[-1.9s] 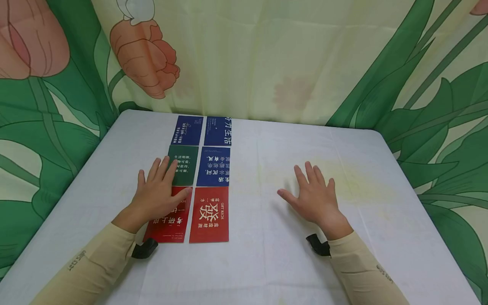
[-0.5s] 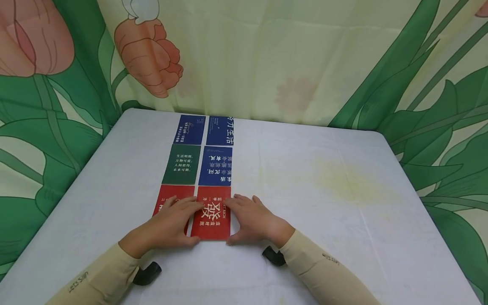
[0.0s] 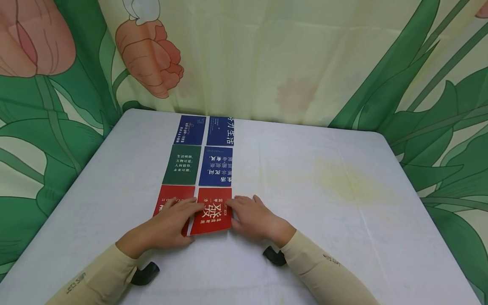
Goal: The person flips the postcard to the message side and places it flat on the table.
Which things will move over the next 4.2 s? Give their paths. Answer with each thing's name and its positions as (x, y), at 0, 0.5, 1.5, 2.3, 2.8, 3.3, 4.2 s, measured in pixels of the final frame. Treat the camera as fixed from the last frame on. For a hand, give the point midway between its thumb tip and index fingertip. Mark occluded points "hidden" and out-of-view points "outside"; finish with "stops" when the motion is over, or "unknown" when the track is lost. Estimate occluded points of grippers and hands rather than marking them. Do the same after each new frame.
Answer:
red postcard with one large character: (213, 211) (213, 208) (214, 198) (214, 207) (213, 211) stops
left hand: (201, 226) (200, 208) (199, 196) (200, 208) (199, 213) stops
right hand: (228, 214) (232, 211) (233, 198) (231, 203) (229, 208) stops

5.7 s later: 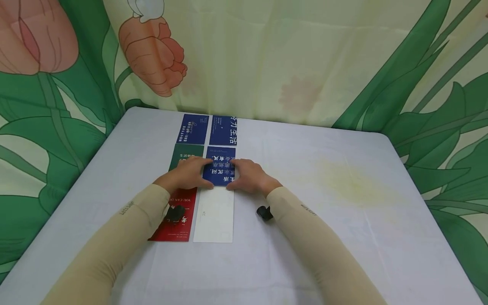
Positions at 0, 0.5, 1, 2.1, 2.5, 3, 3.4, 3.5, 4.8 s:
blue postcard with rows of text: (220, 166) (219, 164) (220, 163) (221, 155) (222, 155) (221, 159) (220, 162) stops
left hand: (215, 174) (213, 170) (211, 170) (206, 150) (208, 151) (210, 157) (210, 161) (210, 162) (211, 166)
right hand: (231, 174) (230, 172) (237, 168) (242, 154) (239, 153) (237, 158) (235, 161) (235, 161) (234, 168)

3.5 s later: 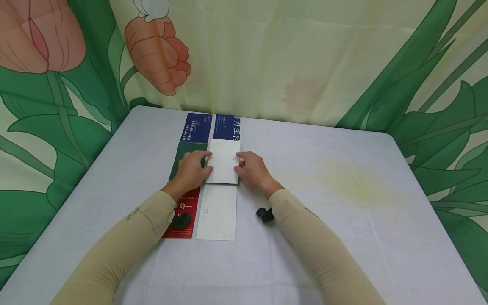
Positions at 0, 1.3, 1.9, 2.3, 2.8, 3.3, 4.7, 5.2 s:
left hand: (213, 160) (215, 165) (215, 166) (214, 154) (219, 140) (221, 136) (219, 131) (217, 126)
right hand: (238, 160) (237, 167) (236, 166) (243, 155) (241, 138) (237, 135) (239, 130) (243, 123)

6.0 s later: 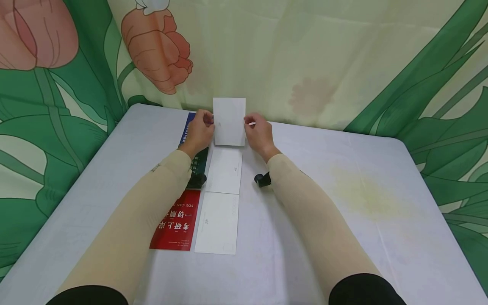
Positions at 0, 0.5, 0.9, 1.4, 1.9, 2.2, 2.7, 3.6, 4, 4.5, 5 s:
blue postcard with large characters along its edge: (230, 122) (230, 123) (231, 124) (231, 129) (232, 132) stops
left hand: (215, 120) (220, 123) (222, 128) (223, 133) (224, 135) (223, 136) (224, 137) (211, 138) (196, 169) (178, 213) (175, 230)
right hand: (248, 121) (246, 123) (246, 127) (245, 135) (244, 140) (243, 139) (242, 138) (236, 138) (219, 167) (198, 214) (191, 234)

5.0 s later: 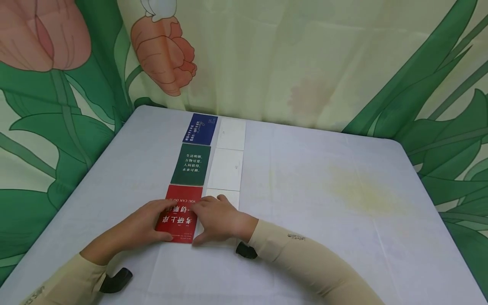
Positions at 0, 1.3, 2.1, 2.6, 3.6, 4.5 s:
red postcard with rows of text: (178, 214) (174, 204) (172, 196) (174, 201) (174, 213) (175, 213)
left hand: (178, 224) (163, 210) (153, 196) (160, 200) (164, 212) (165, 213)
right hand: (193, 227) (192, 212) (193, 196) (194, 201) (192, 213) (193, 216)

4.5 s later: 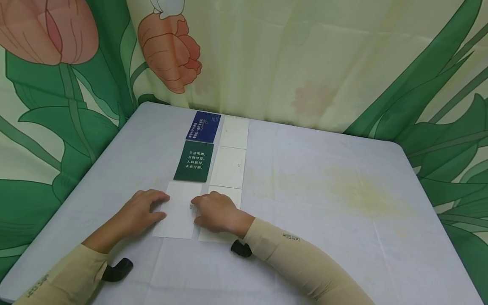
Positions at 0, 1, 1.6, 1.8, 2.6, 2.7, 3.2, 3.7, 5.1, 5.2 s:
left hand: (169, 208) (171, 194) (176, 173) (182, 165) (196, 166) (196, 167) (187, 163) (182, 157) (183, 146) (183, 149)
right hand: (197, 212) (199, 193) (208, 165) (206, 165) (204, 167) (205, 166) (206, 162) (208, 157) stops

